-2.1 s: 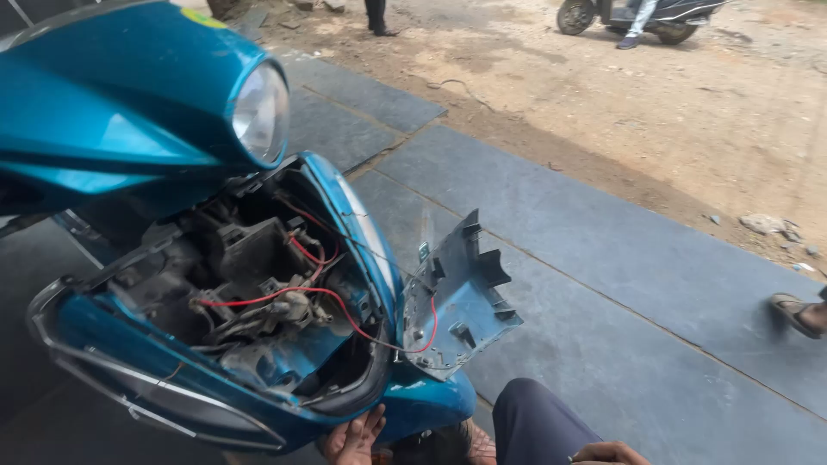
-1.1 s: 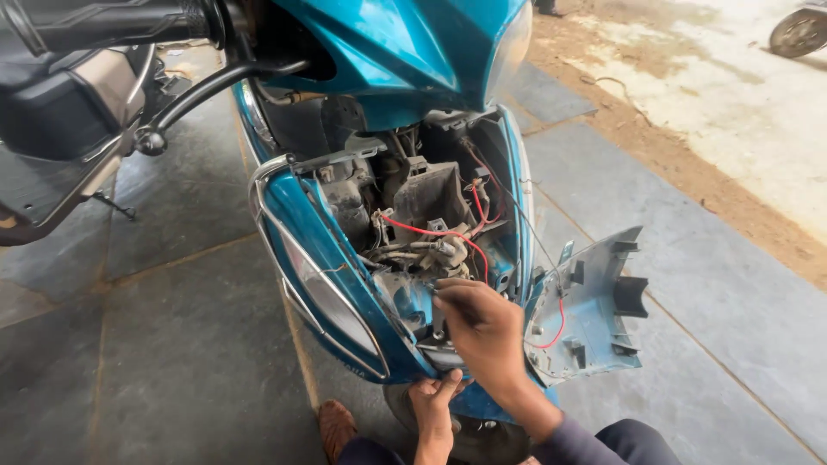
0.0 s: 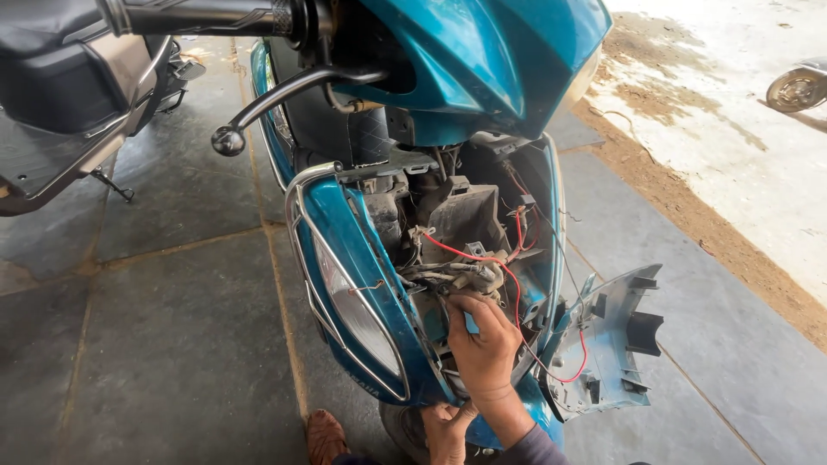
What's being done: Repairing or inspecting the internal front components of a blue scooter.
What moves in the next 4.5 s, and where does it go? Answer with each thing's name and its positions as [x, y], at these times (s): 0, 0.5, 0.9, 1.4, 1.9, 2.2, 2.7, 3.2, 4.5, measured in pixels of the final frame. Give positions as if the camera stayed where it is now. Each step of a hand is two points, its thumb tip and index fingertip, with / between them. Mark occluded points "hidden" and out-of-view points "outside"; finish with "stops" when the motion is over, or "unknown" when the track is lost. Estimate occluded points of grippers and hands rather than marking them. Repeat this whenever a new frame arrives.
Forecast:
small flat metal bracket with bolt: [447, 316] hidden hidden hidden [470, 321] [532, 420] [557, 450] [548, 450] [507, 426]
left hand: [482, 397]/[466, 380] [479, 395]/[465, 389] [480, 394]/[470, 395] [480, 393]/[464, 409] [474, 399]/[475, 418] [535, 434]/[518, 407] [553, 453]/[556, 440] [527, 444]/[527, 434] [489, 427]/[483, 418]
right hand: [455, 308]/[452, 298] [447, 301]/[453, 293] [435, 304]/[442, 296] [439, 300]/[444, 294] [464, 328]/[476, 319] [543, 401]/[541, 393] [564, 460]/[565, 431] [568, 455]/[570, 438] [544, 441]/[543, 427]

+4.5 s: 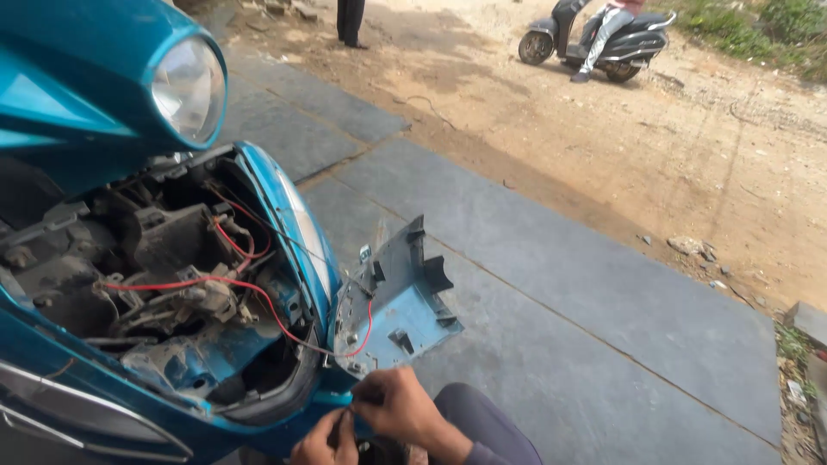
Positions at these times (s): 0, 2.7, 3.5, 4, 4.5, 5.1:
small flat metal bracket with bolt: [349, 412] hidden hidden [552, 373] [436, 385] [297, 400]

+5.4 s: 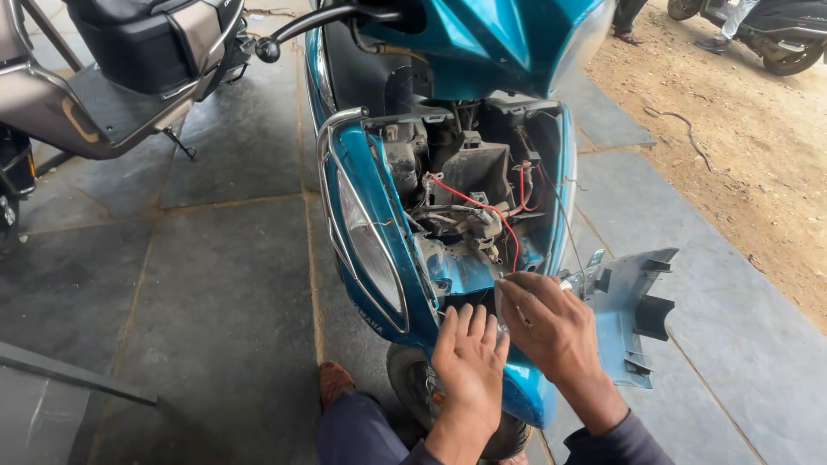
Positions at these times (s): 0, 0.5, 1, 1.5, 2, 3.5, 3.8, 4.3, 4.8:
small flat metal bracket with bolt: [500, 307] [453, 275] [434, 268] stops
left hand: [449, 315]/[472, 305] [465, 312]/[466, 294] [465, 322]/[464, 289] [462, 313]/[469, 291] [449, 313]/[464, 301] [431, 313]/[461, 286] stops
right hand: [504, 299]/[501, 282] [458, 271]/[448, 251] [436, 256]/[434, 240] [438, 251]/[439, 236] [440, 242]/[453, 252] stops

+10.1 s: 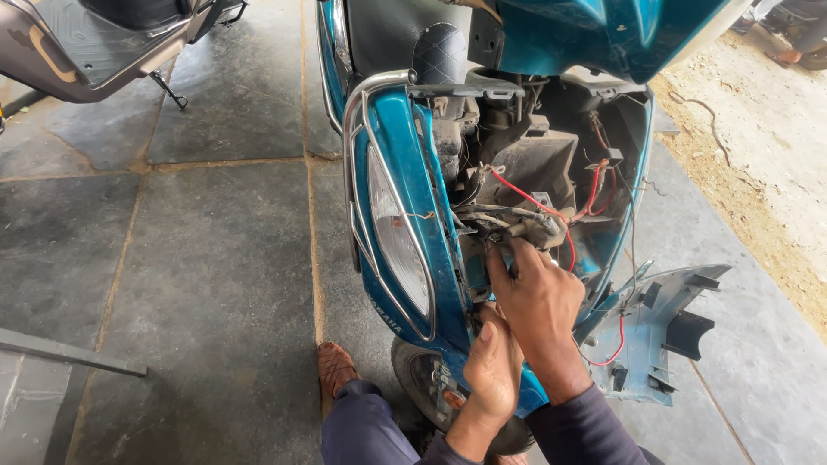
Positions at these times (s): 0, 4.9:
left hand: [483, 325]/[517, 303] outside

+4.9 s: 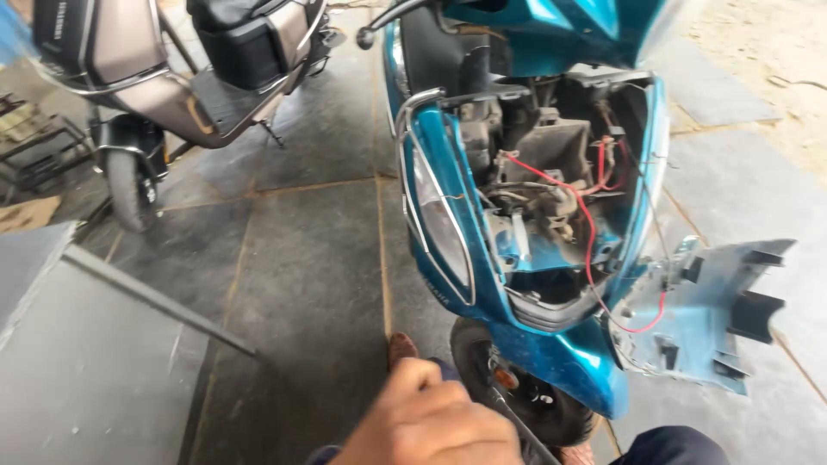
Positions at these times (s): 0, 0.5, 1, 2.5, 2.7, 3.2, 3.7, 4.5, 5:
T-handle socket wrench: [527, 435] [606, 429] [556, 332] [566, 326] [565, 325] [563, 320] [560, 326] [576, 315] [559, 324]
left hand: [491, 458]/[484, 464] [582, 369]/[583, 355] [539, 266]/[539, 249] [569, 302]/[579, 328] [567, 301]/[576, 327] [565, 298]/[573, 328] [556, 294]/[571, 324] [552, 311]/[526, 263] [559, 311]/[527, 260]

